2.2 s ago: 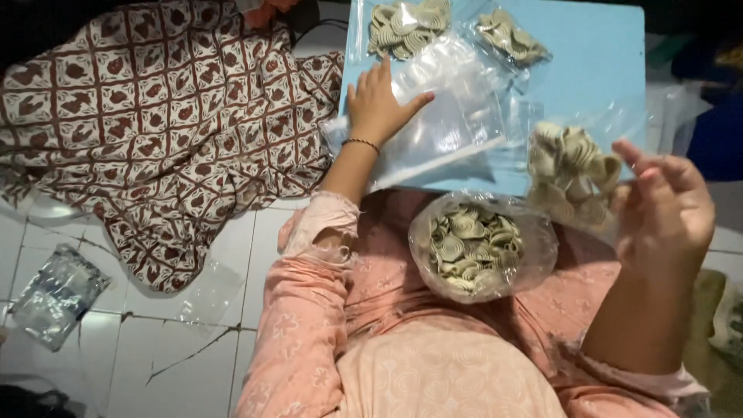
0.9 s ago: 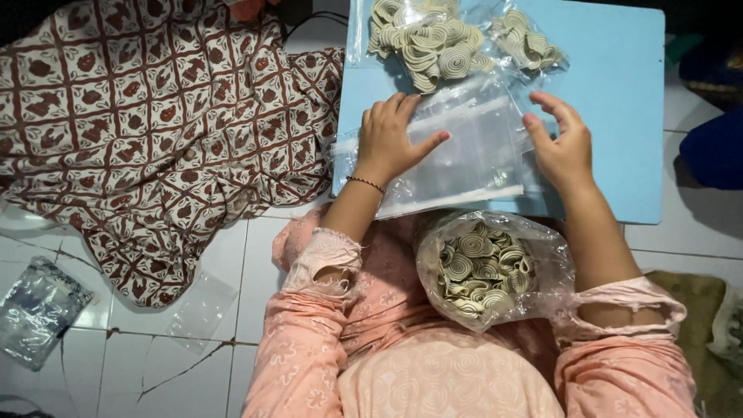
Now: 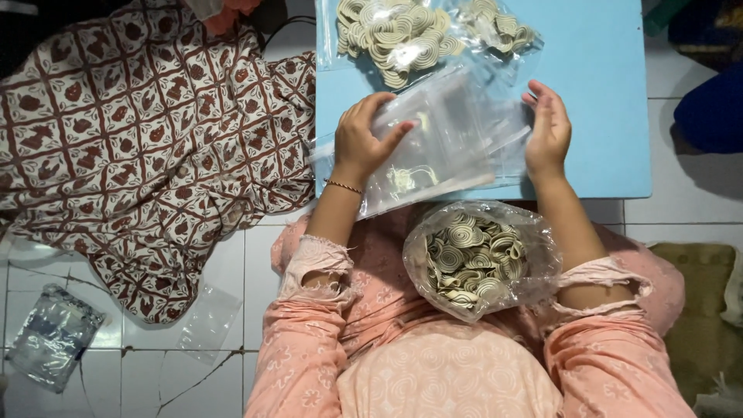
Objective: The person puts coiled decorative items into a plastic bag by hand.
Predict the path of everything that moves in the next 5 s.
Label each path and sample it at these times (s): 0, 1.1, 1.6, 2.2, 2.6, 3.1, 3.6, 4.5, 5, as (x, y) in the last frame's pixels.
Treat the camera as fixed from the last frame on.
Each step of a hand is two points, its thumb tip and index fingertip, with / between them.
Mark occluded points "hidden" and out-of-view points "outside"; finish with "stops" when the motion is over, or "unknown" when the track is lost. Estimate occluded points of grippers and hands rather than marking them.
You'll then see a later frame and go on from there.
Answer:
stack of empty clear plastic bags: (420, 139) (438, 146) (431, 161) (420, 149) (399, 132) stops
single clear zip bag: hidden hidden hidden hidden (479, 125) (583, 114) (607, 131) (396, 295) (350, 286)
left hand: (415, 128)/(394, 100) (428, 133)/(402, 90) (346, 182)/(313, 177) (337, 160)/(308, 144) (390, 191)/(359, 148) (409, 199)/(363, 128) (433, 198)/(407, 138) (295, 316)/(299, 304) (267, 310)/(273, 317)
right hand: (547, 99)/(535, 83) (526, 149)/(515, 115) (554, 139)/(548, 136) (520, 130)/(545, 114) (546, 119)/(551, 114) (622, 133)/(627, 125) (683, 164)/(698, 157) (502, 228)/(473, 233) (645, 208)/(602, 198)

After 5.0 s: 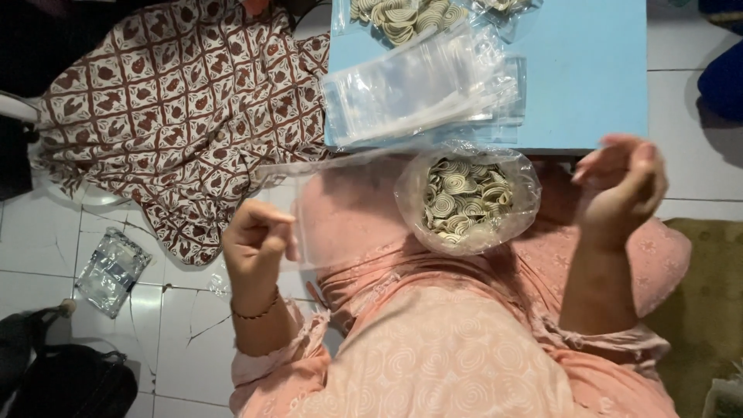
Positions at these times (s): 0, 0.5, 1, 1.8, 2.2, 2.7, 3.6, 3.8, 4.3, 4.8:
single clear zip bag: (354, 211) (269, 210) (435, 183) (415, 175) (425, 173) (431, 176) (433, 174) (433, 175) (429, 169) (426, 174)
left hand: (283, 225)/(287, 227) (258, 243)/(250, 248) (445, 218)/(439, 213) (452, 214)/(450, 207) (463, 221)/(456, 207) (471, 226)/(464, 212) (470, 232)/(465, 219) (467, 233)/(464, 218) (468, 233)/(460, 218) (459, 229)/(458, 217)
right hand: (646, 153)/(605, 146) (540, 237)/(569, 221) (470, 220)/(477, 201) (453, 224)/(457, 212) (462, 223)/(465, 214) (470, 228)/(475, 214) (470, 234)/(474, 221) (468, 233)/(472, 220) (468, 235)/(470, 220) (460, 231)/(465, 222)

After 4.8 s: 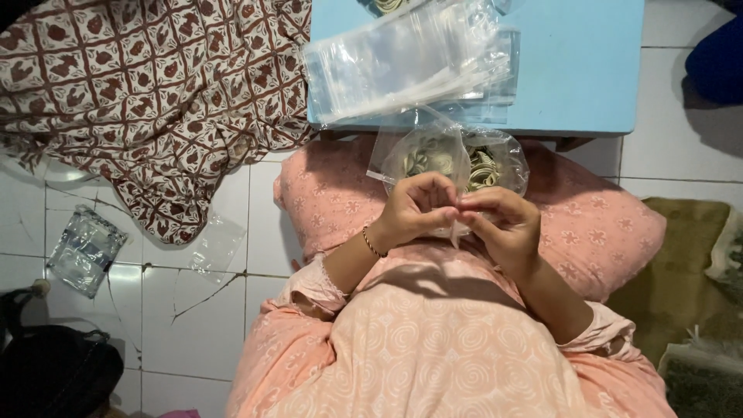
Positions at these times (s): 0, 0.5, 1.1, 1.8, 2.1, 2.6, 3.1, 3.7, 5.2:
single clear zip bag: (425, 153) (423, 154) (423, 167) (453, 181) (457, 188) (468, 192) (467, 194) (465, 189) (438, 196)
left hand: (459, 214)/(458, 200) (450, 191)/(449, 192) (483, 224)/(471, 217) (387, 164)/(383, 147) (371, 157)/(389, 160) (384, 184)/(391, 182) (383, 185)/(384, 175) (388, 177)/(391, 170) (371, 178)/(373, 173)
right hand: (460, 215)/(465, 205) (471, 186)/(466, 190) (462, 210)/(456, 163) (532, 212)/(477, 175) (536, 219)/(495, 180) (552, 215)/(506, 184) (550, 215)/(502, 187) (538, 214)/(498, 183) (453, 257)/(439, 239)

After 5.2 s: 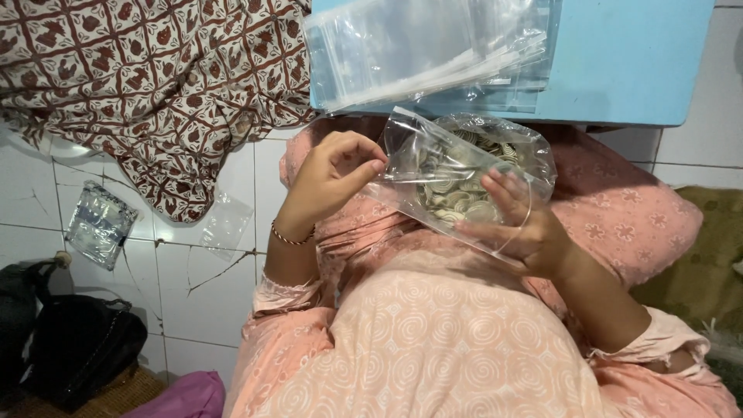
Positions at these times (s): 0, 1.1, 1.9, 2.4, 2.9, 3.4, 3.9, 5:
single clear zip bag: (457, 186) (456, 183) (470, 196) (477, 186) (468, 180) (471, 198) (477, 190) (481, 200)
left hand: (382, 166)/(384, 159) (378, 147)/(383, 153) (391, 185)/(396, 186) (381, 193)/(392, 173) (392, 157)/(390, 159) (394, 190)/(400, 182) (383, 193)/(399, 167) (394, 186)/(406, 187)
right hand: (471, 252)/(457, 232) (463, 243)/(450, 226) (506, 254)/(491, 240) (510, 239)/(494, 232) (482, 250)/(469, 231) (514, 252)/(497, 240) (512, 248)/(496, 236) (521, 250)/(506, 235)

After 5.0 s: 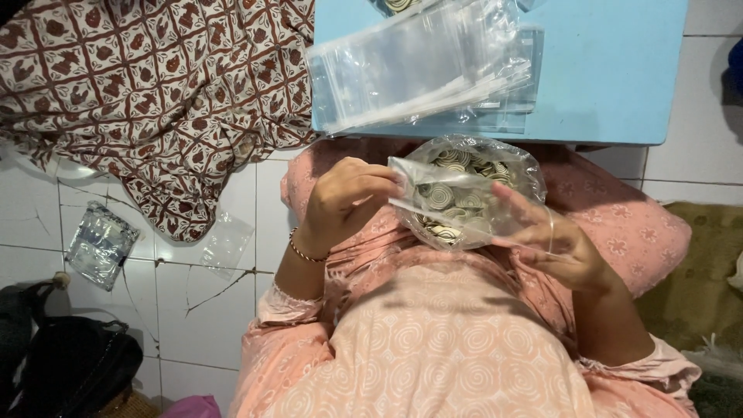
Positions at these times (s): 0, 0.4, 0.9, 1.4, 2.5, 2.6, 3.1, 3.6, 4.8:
single clear zip bag: (471, 207) (473, 199) (467, 200) (482, 204) (497, 182) (498, 182) (493, 183) (484, 181) (457, 170)
left hand: (390, 194)/(401, 195) (386, 201)/(394, 186) (386, 168)/(388, 176) (395, 183)/(402, 173) (408, 182)/(403, 156) (409, 172)/(409, 172) (405, 172)/(405, 176) (405, 159)/(389, 119) (377, 163)/(356, 116)
right hand: (511, 254)/(496, 241) (512, 254)/(498, 243) (500, 260)/(484, 252) (528, 261)/(511, 234) (556, 238)/(540, 187) (553, 242)/(534, 194) (559, 253)/(534, 187) (505, 272)/(497, 217) (550, 279)/(500, 198)

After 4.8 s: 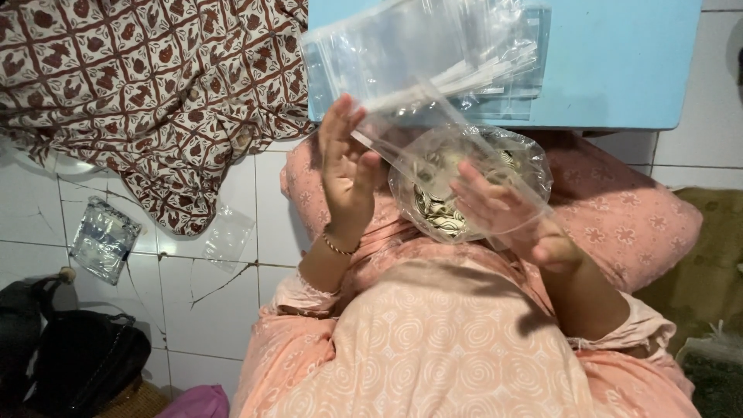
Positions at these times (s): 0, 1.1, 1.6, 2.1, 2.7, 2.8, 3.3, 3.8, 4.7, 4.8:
single clear zip bag: (455, 160) (465, 178) (466, 194) (453, 176) (444, 183) (439, 189) (421, 238) (405, 189) (408, 165) (408, 163)
left hand: (371, 154)/(349, 105) (392, 156)/(382, 137) (391, 177)/(385, 166) (370, 170)/(370, 162) (365, 141)/(356, 125) (421, 197)/(406, 136) (431, 294)/(456, 191) (417, 233)/(411, 147) (435, 188)/(412, 122) (438, 183)/(413, 118)
right hand: (552, 273)/(499, 189) (565, 269)/(496, 173) (508, 308)/(473, 198) (477, 254)/(457, 225) (471, 260)/(447, 221) (470, 262)/(436, 229) (430, 286)/(423, 260) (515, 179)/(512, 171) (427, 187)/(429, 173) (431, 186)/(430, 169)

